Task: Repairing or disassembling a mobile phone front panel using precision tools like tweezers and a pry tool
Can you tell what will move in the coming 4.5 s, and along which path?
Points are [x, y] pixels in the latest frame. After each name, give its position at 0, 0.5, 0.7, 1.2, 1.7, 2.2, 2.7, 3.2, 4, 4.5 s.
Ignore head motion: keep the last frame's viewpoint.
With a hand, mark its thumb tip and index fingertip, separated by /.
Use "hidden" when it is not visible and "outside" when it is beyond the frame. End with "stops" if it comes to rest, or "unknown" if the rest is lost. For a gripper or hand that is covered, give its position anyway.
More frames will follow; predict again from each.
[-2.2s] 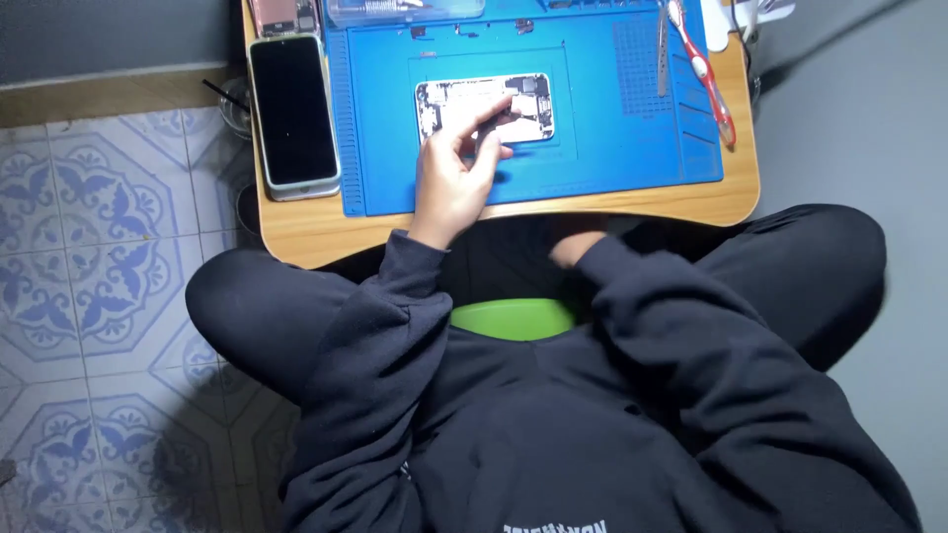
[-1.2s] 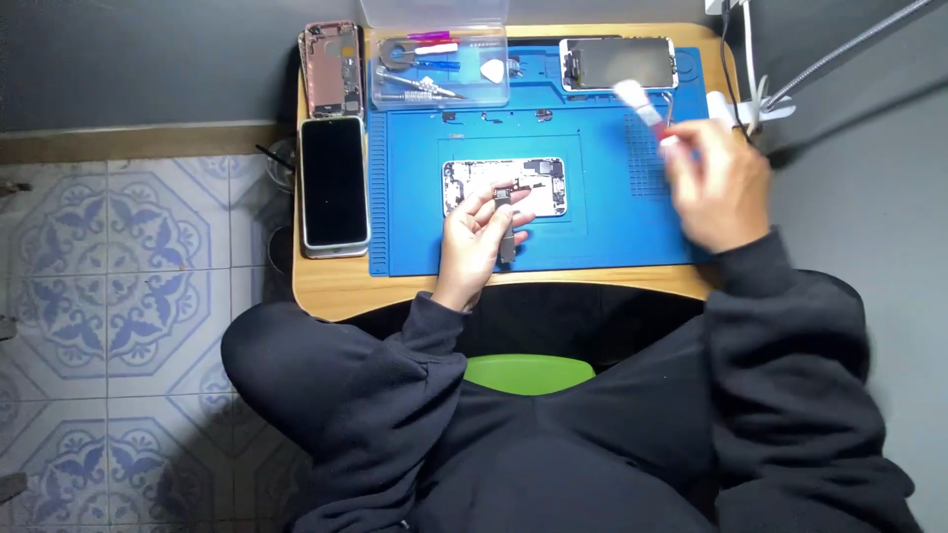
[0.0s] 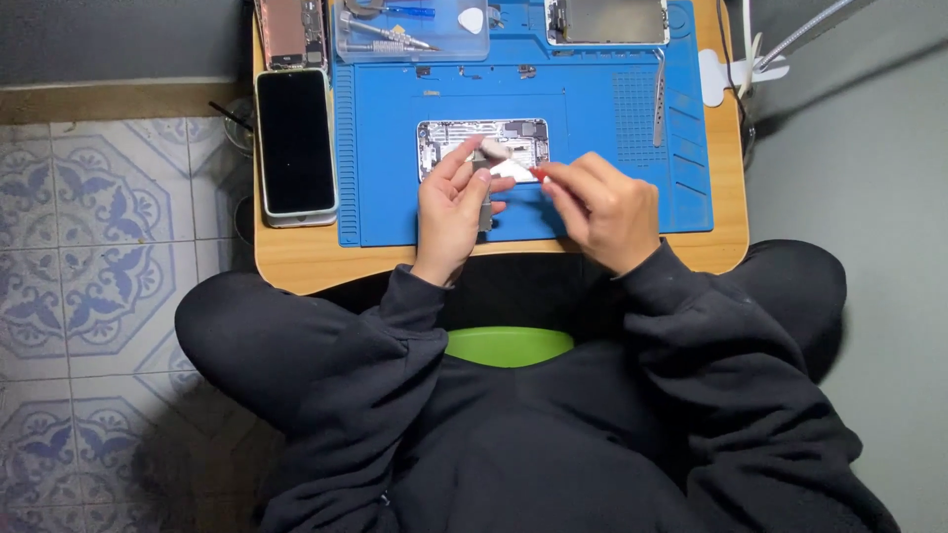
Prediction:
phone logic board: [484, 190] [477, 176] [476, 176] [472, 168] [471, 179] [469, 178] [473, 183] [463, 164] [467, 163] [476, 163]
left hand: [484, 173]/[481, 137] [476, 186]/[456, 146] [479, 177]/[465, 145] [462, 159]/[464, 146] [448, 158]/[477, 128] [447, 156]/[476, 130] [451, 159]/[480, 132] [462, 169]/[464, 136] [465, 171]/[468, 136] [479, 175]/[476, 133]

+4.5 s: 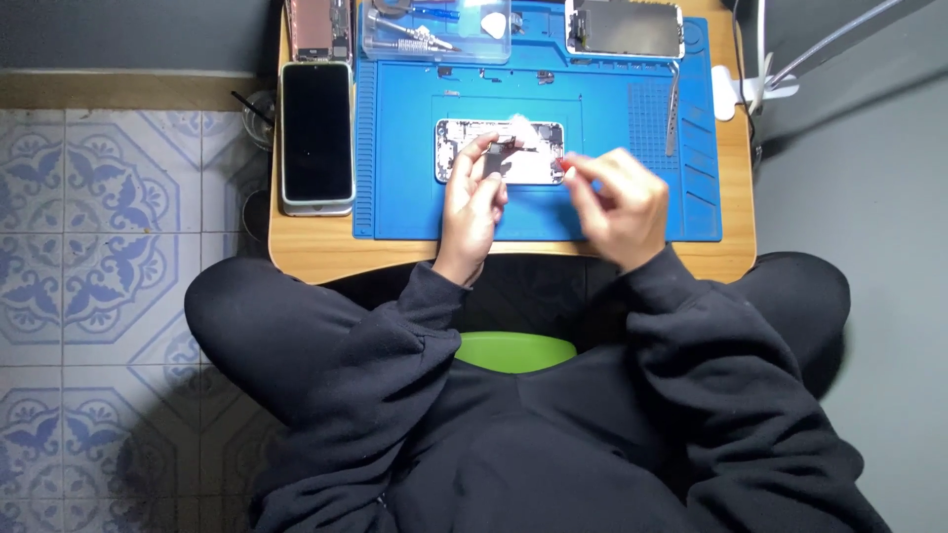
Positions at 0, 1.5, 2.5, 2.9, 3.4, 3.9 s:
red and white toothbrush: [563, 164] [542, 202] [540, 218] [545, 211] [547, 196] [558, 183]
phone logic board: [493, 163] [495, 180] [492, 187] [492, 179] [495, 183] [497, 187]
left hand: [495, 175]/[495, 134] [471, 156]/[510, 139] [462, 154]/[505, 138] [454, 157]/[497, 135] [458, 155]/[503, 139] [504, 175]/[504, 138]
right hand: [568, 172]/[564, 160] [545, 208]/[545, 203] [546, 223]/[545, 219] [550, 217]/[549, 213] [556, 205]/[554, 199] [562, 189]/[562, 178]

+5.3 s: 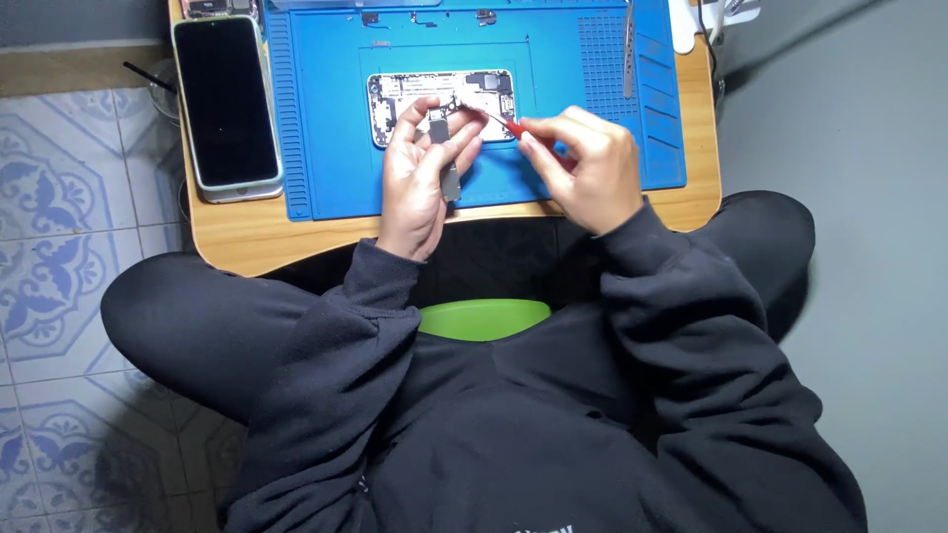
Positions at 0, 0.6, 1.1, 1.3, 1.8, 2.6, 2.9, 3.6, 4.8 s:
red and white toothbrush: [515, 129] [513, 129] [515, 137] [536, 107] [512, 134] [526, 130] [524, 126] [523, 130] [503, 144]
left hand: [455, 134]/[438, 106] [448, 138]/[432, 108] [449, 137]/[430, 103] [452, 133]/[435, 106] [461, 138]/[456, 102] [469, 144]/[480, 114] [465, 140]/[469, 105] [465, 139]/[471, 111] [464, 139]/[466, 103]
right hand: [521, 139]/[519, 123] [517, 138]/[511, 120] [521, 146]/[523, 126] [540, 114]/[543, 103] [516, 140]/[512, 132] [527, 139]/[524, 127] [528, 136]/[524, 122] [526, 137]/[522, 127] [509, 155]/[503, 142]

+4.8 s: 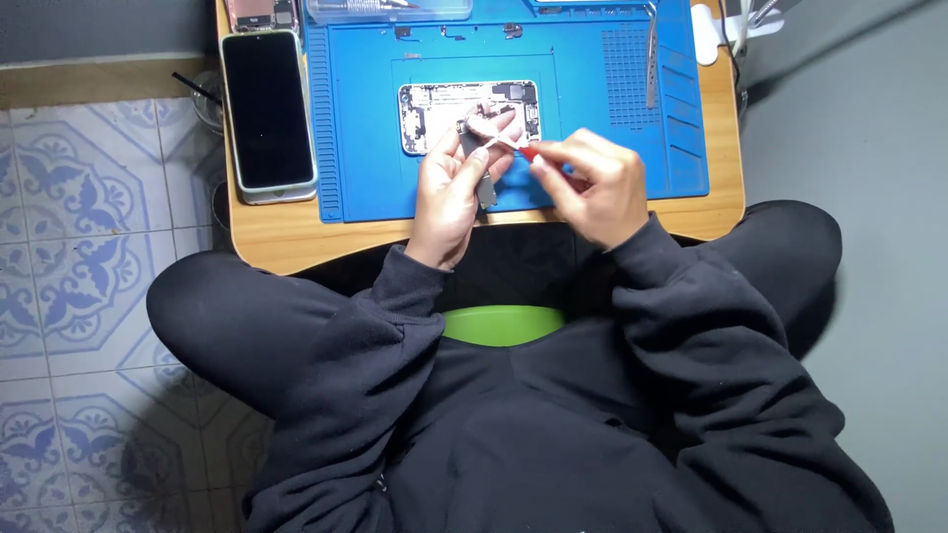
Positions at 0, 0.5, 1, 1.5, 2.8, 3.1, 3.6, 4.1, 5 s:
red and white toothbrush: [529, 152] [532, 156] [535, 169] [536, 185] [541, 162] [539, 161] [554, 142] [597, 102] [679, 18]
phone logic board: [478, 163] [484, 168] [479, 165] [480, 165] [484, 161] [482, 161] [463, 145] [457, 147] [431, 130]
left hand: [490, 147]/[492, 113] [496, 154]/[499, 123] [463, 139]/[499, 124] [481, 129]/[509, 127] [513, 160]/[523, 133] [506, 155]/[513, 129] [487, 142]/[491, 110] [483, 134]/[486, 105] [408, 105]/[445, 85]
right hand: [534, 163]/[529, 150] [538, 166]/[532, 152] [540, 172]/[539, 166] [541, 187]/[542, 185] [544, 169]/[542, 155] [547, 165]/[540, 158] [556, 149]/[553, 138] [603, 113]/[600, 106] [681, 28]/[703, 11]

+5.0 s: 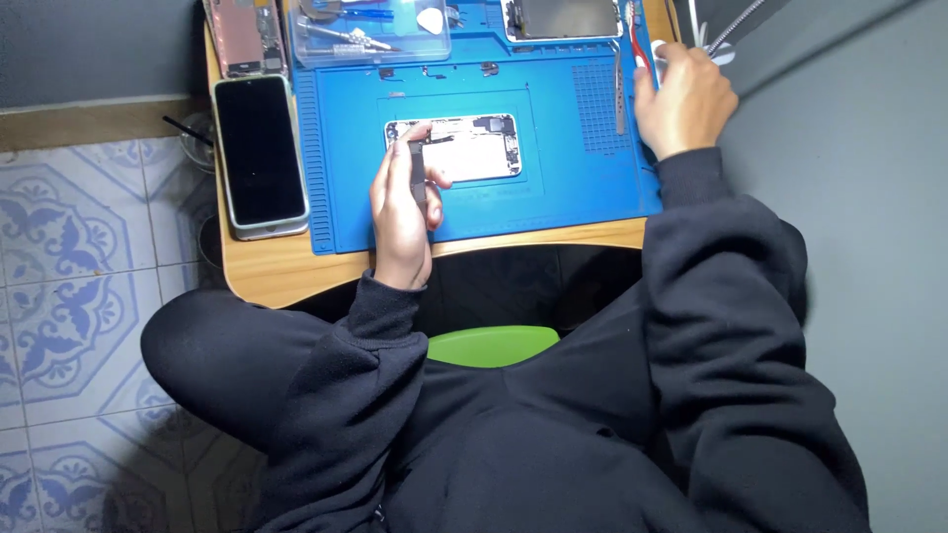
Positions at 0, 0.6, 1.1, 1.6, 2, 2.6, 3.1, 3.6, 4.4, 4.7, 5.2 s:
red and white toothbrush: [640, 56] [622, 41] stops
phone logic board: [418, 166] [406, 177] [417, 175] [402, 156] [399, 133] [353, 96] [366, 99] [370, 98] [375, 99] [374, 106] [441, 140]
curved metal tweezers: [619, 89] [619, 89] [619, 89] [619, 89] [612, 69] [498, 66] [456, 81] [458, 87] [456, 78] [508, 74] [502, 146]
left hand: [396, 145]/[429, 124] [398, 154]/[404, 136] [410, 153]/[413, 134] [403, 149]/[412, 130] [401, 120]/[417, 102] [348, 85]/[369, 77] [368, 88]/[386, 77] [374, 87]/[392, 75] [378, 89]/[391, 73] [378, 107]/[403, 95] [464, 135]/[466, 122]
right hand: [642, 65]/[661, 49] [512, 493]/[560, 482] [549, 397]/[591, 437] [608, 61]/[631, 77] [614, 85]/[628, 92] [501, 74]/[494, 62] [468, 87]/[462, 84] [471, 90]/[466, 88] [467, 80]/[466, 82] [504, 74]/[496, 67] [501, 145]/[493, 136]

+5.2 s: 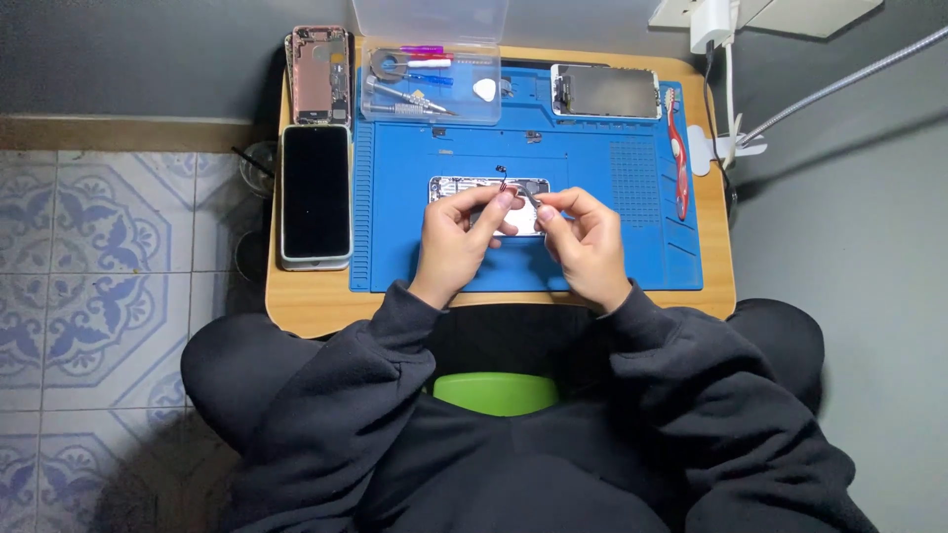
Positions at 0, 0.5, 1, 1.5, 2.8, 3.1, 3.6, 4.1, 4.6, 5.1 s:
phone logic board: [489, 200] [502, 223] [497, 207] [508, 208] [507, 217] [507, 220] [504, 219] stops
curved metal tweezers: [544, 210] [590, 198] [587, 195] [575, 201] [567, 211] stops
left hand: [511, 198]/[513, 186] [527, 220]/[532, 215] [503, 208]/[512, 189] [511, 214]/[520, 191] [520, 220]/[521, 200] stops
right hand: [542, 209]/[536, 199] [552, 206]/[554, 183] [562, 195]/[560, 203] [549, 204]/[548, 210] [542, 209]/[543, 215] [541, 210]/[542, 216] [538, 215]/[540, 221] [537, 217]/[540, 222] [543, 210]/[548, 207] [540, 211]/[545, 216]

